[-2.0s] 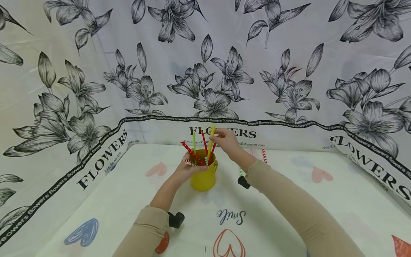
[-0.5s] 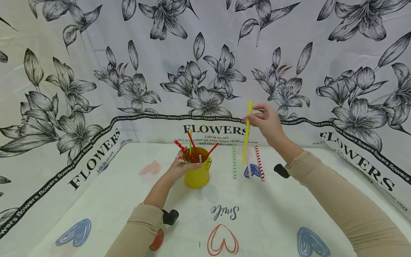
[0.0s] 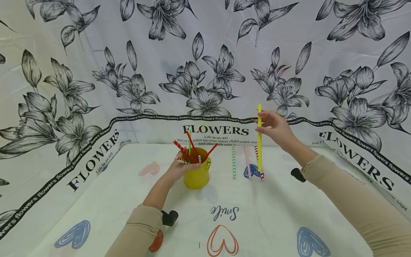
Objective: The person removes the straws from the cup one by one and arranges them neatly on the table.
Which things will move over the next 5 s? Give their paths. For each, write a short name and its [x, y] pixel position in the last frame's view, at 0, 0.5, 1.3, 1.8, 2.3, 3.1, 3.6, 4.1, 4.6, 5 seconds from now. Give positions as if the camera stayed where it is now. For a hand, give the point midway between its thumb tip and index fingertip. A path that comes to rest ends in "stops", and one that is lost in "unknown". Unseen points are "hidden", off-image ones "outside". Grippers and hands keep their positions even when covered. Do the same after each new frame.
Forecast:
yellow straw: [259, 138] [269, 146] [274, 155] [270, 158] [269, 160] [270, 164] stops
right hand: [254, 121] [263, 132] [267, 143] [263, 148] [262, 152] [266, 163] [266, 165] [268, 164] stops

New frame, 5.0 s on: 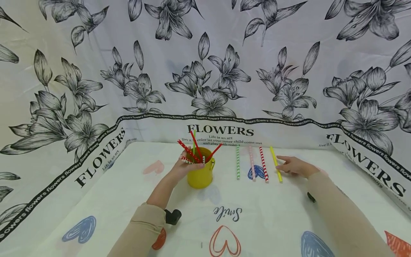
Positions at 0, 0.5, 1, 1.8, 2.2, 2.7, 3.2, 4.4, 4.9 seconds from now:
red straw with small white stars: [187, 150] [187, 150] [187, 150] [187, 150] [187, 150] [187, 150] [186, 146] [199, 150] [208, 145]
right hand: [274, 164] [264, 154] [233, 147] [210, 146] [195, 146] [179, 140] [177, 137] [191, 149] [201, 137]

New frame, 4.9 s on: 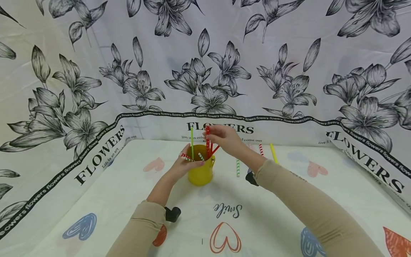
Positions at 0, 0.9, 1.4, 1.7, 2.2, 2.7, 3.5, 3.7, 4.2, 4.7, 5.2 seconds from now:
red straw with small white stars: [208, 142] [237, 124] [256, 136] [265, 142] [278, 142] [284, 150] [286, 160] [286, 161] [286, 162] [288, 162] [289, 162]
right hand: [201, 134] [236, 106] [250, 123] [260, 130] [271, 135] [277, 143] [279, 154] [279, 157] [280, 161] [281, 167] [282, 165]

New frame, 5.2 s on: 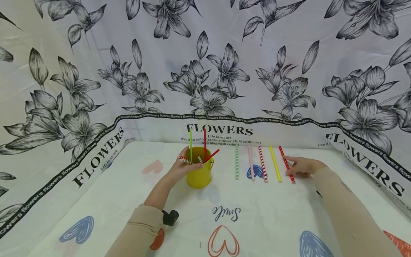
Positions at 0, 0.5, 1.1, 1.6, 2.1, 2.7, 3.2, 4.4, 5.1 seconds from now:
red straw with white hearts: [186, 160] [186, 160] [186, 160] [186, 160] [186, 160] [186, 160] [186, 160] [195, 157] [202, 149]
right hand: [281, 167] [281, 166] [287, 162] [282, 152] [258, 143] [213, 142] [183, 152] [189, 156] [202, 136]

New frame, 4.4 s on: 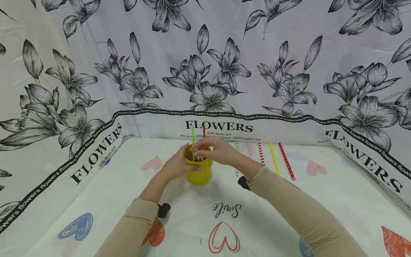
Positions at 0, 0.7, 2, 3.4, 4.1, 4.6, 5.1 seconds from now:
red straw with white hearts: [195, 153] [203, 146] [222, 136] [285, 147] [301, 156] [300, 160] [299, 162]
right hand: [189, 152] [203, 133] [228, 118] [283, 129] [291, 141] [291, 147] [290, 151]

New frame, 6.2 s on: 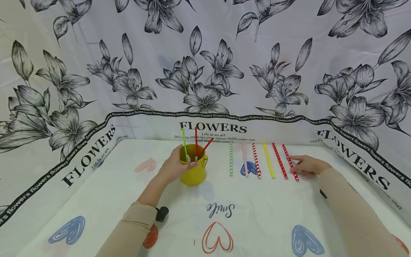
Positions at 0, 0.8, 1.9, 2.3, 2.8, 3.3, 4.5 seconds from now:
right hand: [286, 165] [287, 161] [290, 161] [280, 151] [251, 144] [224, 145] [202, 141]

